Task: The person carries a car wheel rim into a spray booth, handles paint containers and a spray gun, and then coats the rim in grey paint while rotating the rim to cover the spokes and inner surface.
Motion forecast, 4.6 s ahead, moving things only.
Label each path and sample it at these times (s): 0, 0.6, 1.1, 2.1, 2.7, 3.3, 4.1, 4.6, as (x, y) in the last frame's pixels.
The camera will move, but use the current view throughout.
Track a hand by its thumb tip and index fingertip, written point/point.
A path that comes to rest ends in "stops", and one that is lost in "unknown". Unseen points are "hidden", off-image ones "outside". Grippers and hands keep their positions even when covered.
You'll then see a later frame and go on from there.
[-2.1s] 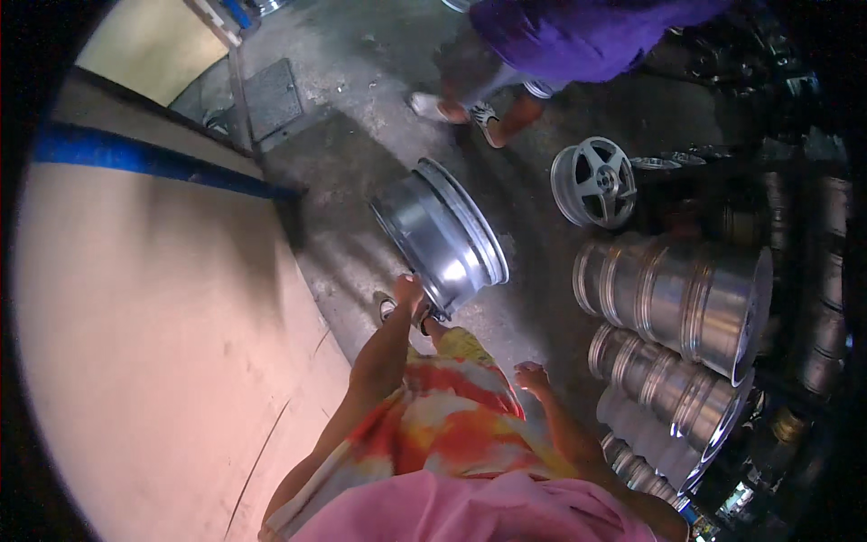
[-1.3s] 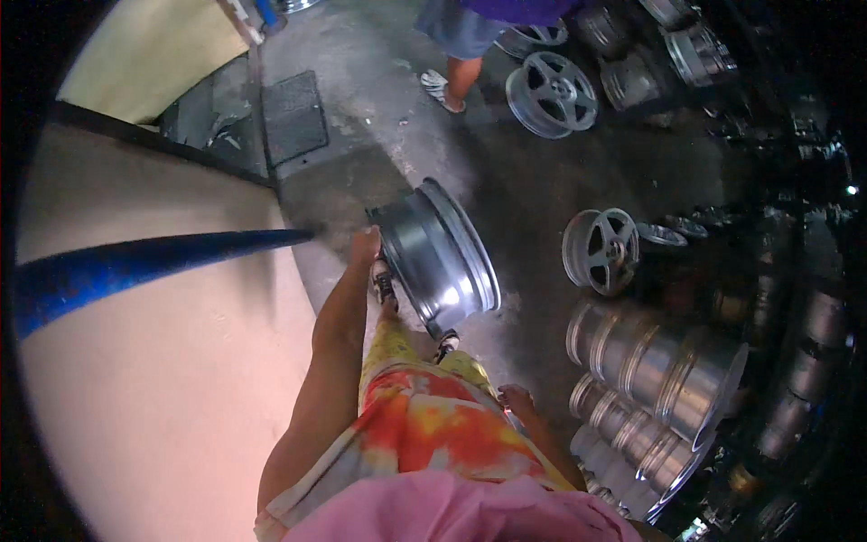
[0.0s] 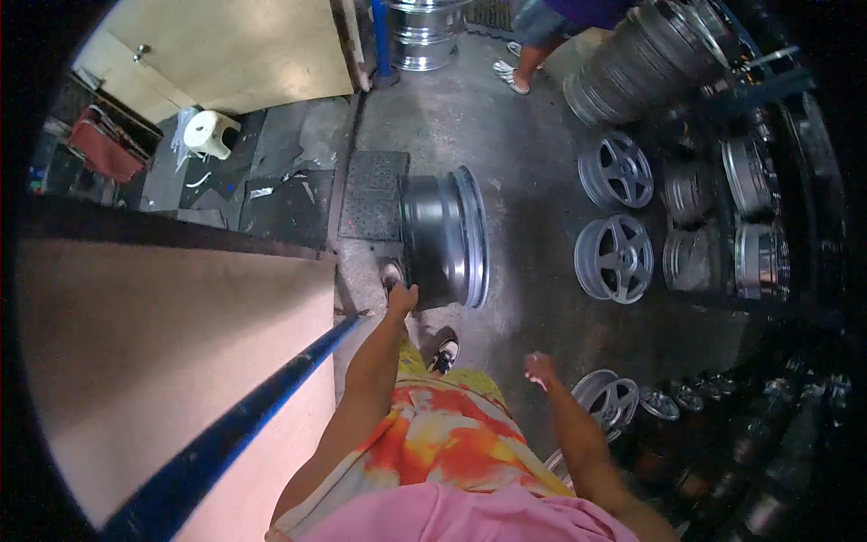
grey alloy wheel rim: (444, 238) (435, 171) (436, 171) (435, 179) (430, 182) (428, 181) (432, 176) (429, 183)
left hand: (414, 281)/(402, 280) (415, 175)/(411, 182) (404, 164)/(401, 170) (397, 177)/(393, 184) (392, 183)/(388, 194) (390, 180)/(385, 194) (397, 168)/(392, 183) (389, 188)/(386, 198)
right hand: (530, 351)/(528, 354) (495, 211)/(511, 204) (482, 193)/(491, 191) (472, 206)/(477, 201) stops

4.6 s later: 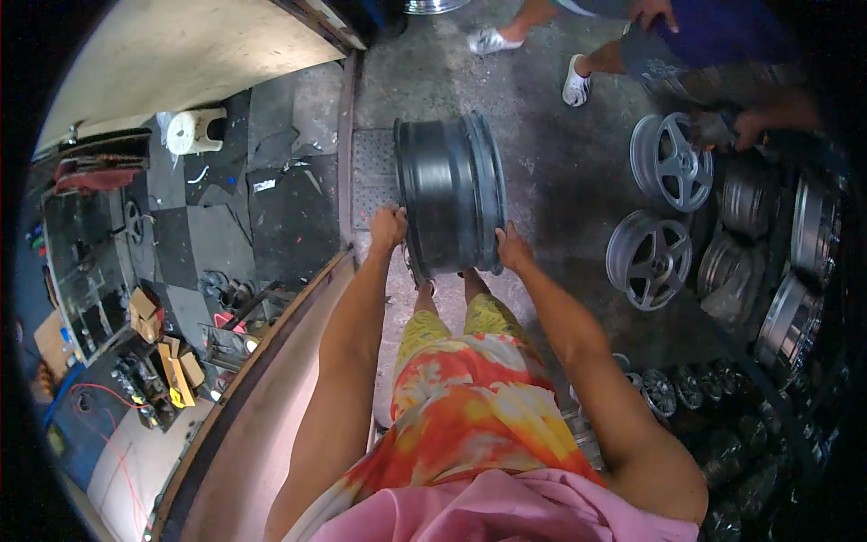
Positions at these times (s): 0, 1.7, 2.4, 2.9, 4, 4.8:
left hand: (402, 205)/(400, 213) (378, 208)/(377, 222) (376, 209)/(377, 222) (377, 209)/(377, 223) (377, 205)/(374, 212) (385, 200)/(384, 209)
right hand: (497, 226)/(509, 220) (475, 232)/(483, 224) (477, 232)/(484, 225) (477, 233)/(485, 223) (481, 227)/(488, 217) (483, 222)/(493, 214)

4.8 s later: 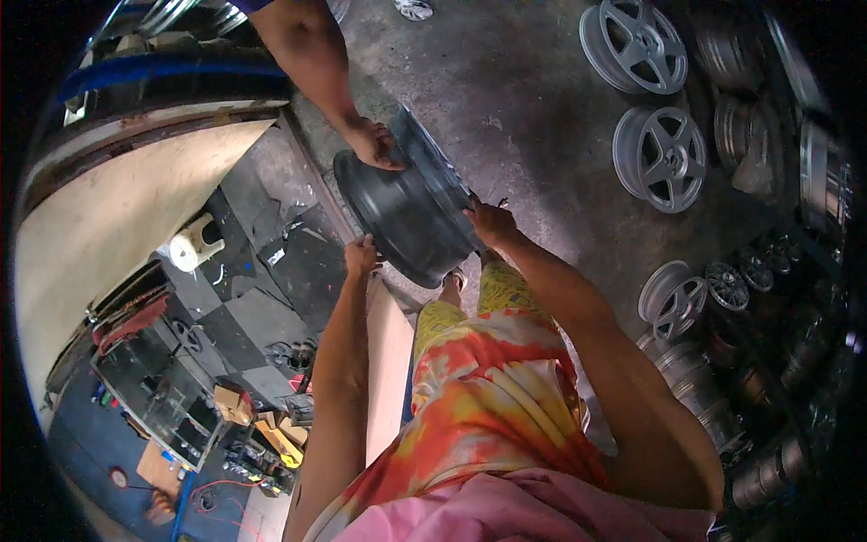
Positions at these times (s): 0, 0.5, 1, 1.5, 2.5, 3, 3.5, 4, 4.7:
grey alloy wheel rim: (409, 201) (409, 199) (417, 199) (419, 197) (369, 216) (359, 221) stops
left hand: (369, 230)/(375, 237) (371, 224)/(377, 232) (376, 218)/(380, 224) (384, 223)/(388, 230) (335, 259)/(336, 262) (333, 267)/(330, 267) (327, 275)/(329, 273) (335, 301)/(368, 326) (322, 307)/(361, 318)
right hand: (463, 209)/(471, 194) (464, 207)/(471, 188) (469, 198)/(482, 181) (476, 204)/(488, 187) (376, 242)/(377, 215) (345, 247)/(363, 211) (342, 232)/(355, 212) (344, 229)/(358, 206) (346, 222)/(359, 201)

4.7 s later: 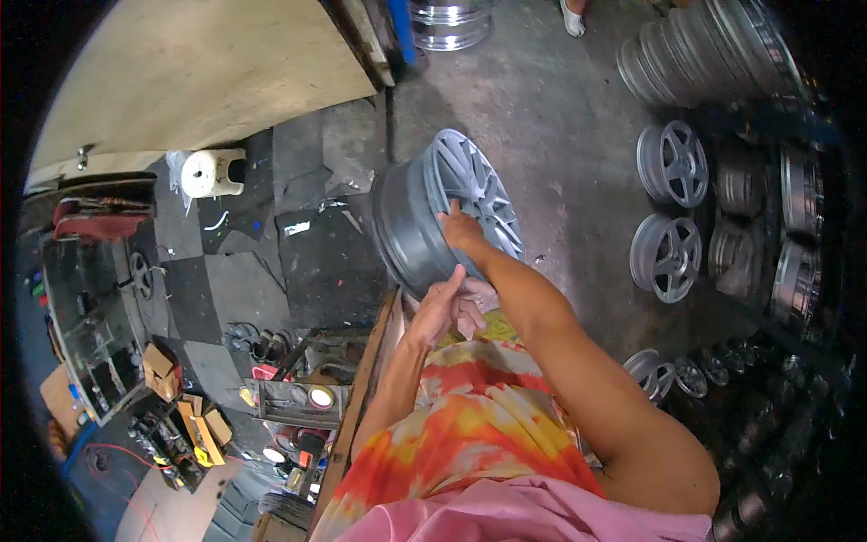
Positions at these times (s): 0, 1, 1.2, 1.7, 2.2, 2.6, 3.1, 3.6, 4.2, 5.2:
grey alloy wheel rim: (444, 214) (447, 209) (446, 211) (446, 216) (448, 219) (458, 218) (443, 209) (358, 213) (276, 249) (233, 270)
left hand: (455, 264)/(485, 291) (473, 265)/(480, 267) (485, 281)/(492, 282) (422, 259)/(411, 259) (415, 266)/(408, 273) (421, 271)/(415, 275) (427, 241)/(430, 249) (357, 252)/(375, 241) (303, 273)/(318, 253) (351, 290)/(352, 293)
right hand: (439, 211)/(454, 199) (441, 211)/(457, 195) (445, 209)/(459, 195) (462, 193)/(480, 178) (463, 204)/(477, 188) (465, 207)/(478, 193) (475, 191)/(486, 178) (380, 162)/(386, 146) (264, 214)/(264, 195) (469, 168)/(474, 172)

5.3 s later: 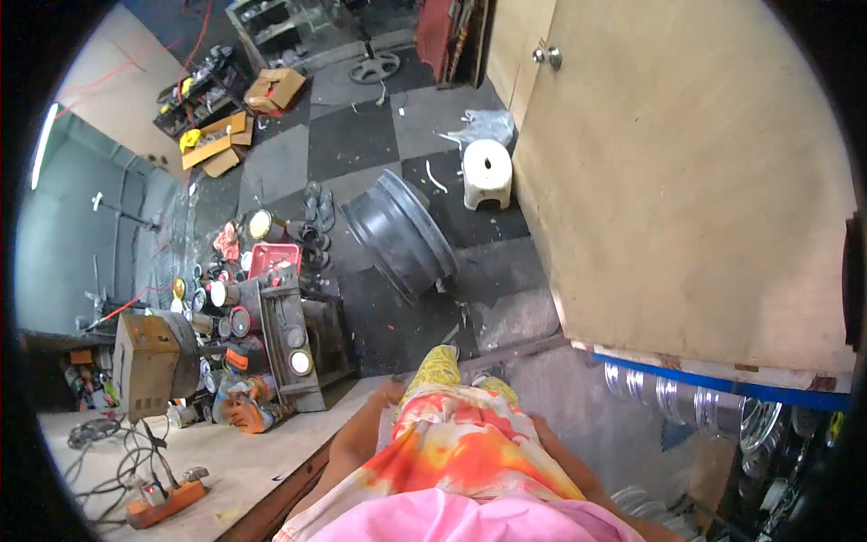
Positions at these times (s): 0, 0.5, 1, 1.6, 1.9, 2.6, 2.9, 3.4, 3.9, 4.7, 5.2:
grey alloy wheel rim: (398, 236) (398, 236) (398, 236) (348, 175) (342, 159) (325, 130) (322, 123) (312, 123) (315, 119) (260, 122) (216, 143)
left hand: (406, 382)/(404, 384) (406, 359)/(403, 367) (350, 224)/(358, 234) (332, 207)/(331, 217) (319, 188)/(321, 198) (316, 167)/(317, 174) (309, 147)/(308, 155) (297, 145)/(296, 153) (303, 137)/(302, 145) (265, 134)/(271, 136) (197, 185)/(203, 185)
right hand: (519, 414)/(515, 415) (532, 344)/(529, 347) (450, 228)/(451, 234) (426, 165)/(428, 171) (423, 145)/(426, 150) (376, 127)/(379, 127) (351, 119)/(358, 116) (336, 114)/(339, 119) (346, 110)/(354, 110) (262, 108)/(263, 105) (256, 128)/(252, 127)

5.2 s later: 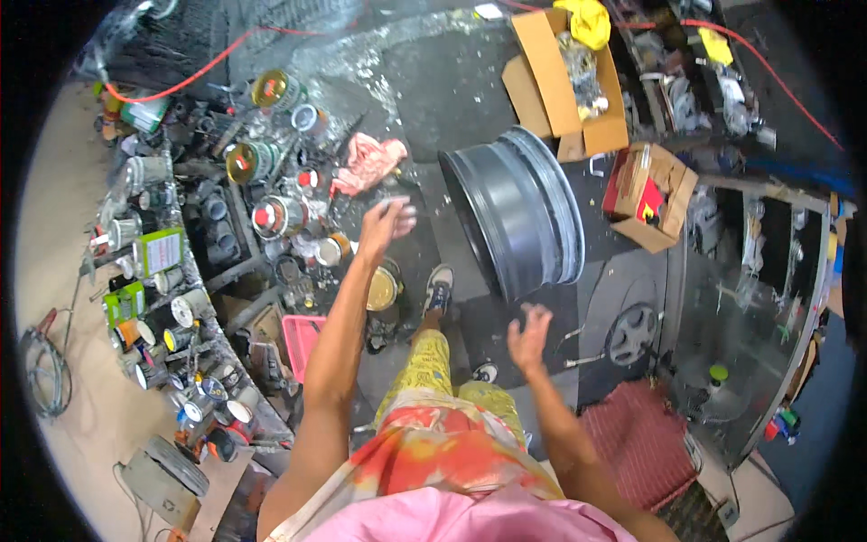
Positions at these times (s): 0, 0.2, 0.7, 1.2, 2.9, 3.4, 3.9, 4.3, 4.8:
grey alloy wheel rim: (512, 214) (512, 214) (473, 99) (434, 53) (422, 16) stops
left hand: (402, 196)/(410, 196) (374, 205)/(393, 200) unknown
right hand: (519, 320)/(530, 302) (479, 315)/(486, 295) (459, 144)/(478, 128) (411, 61)/(413, 42) (556, 198)/(558, 202) (540, 158)/(541, 160) (538, 46)/(538, 53) (540, 80)/(544, 87) (470, 45)/(469, 55)

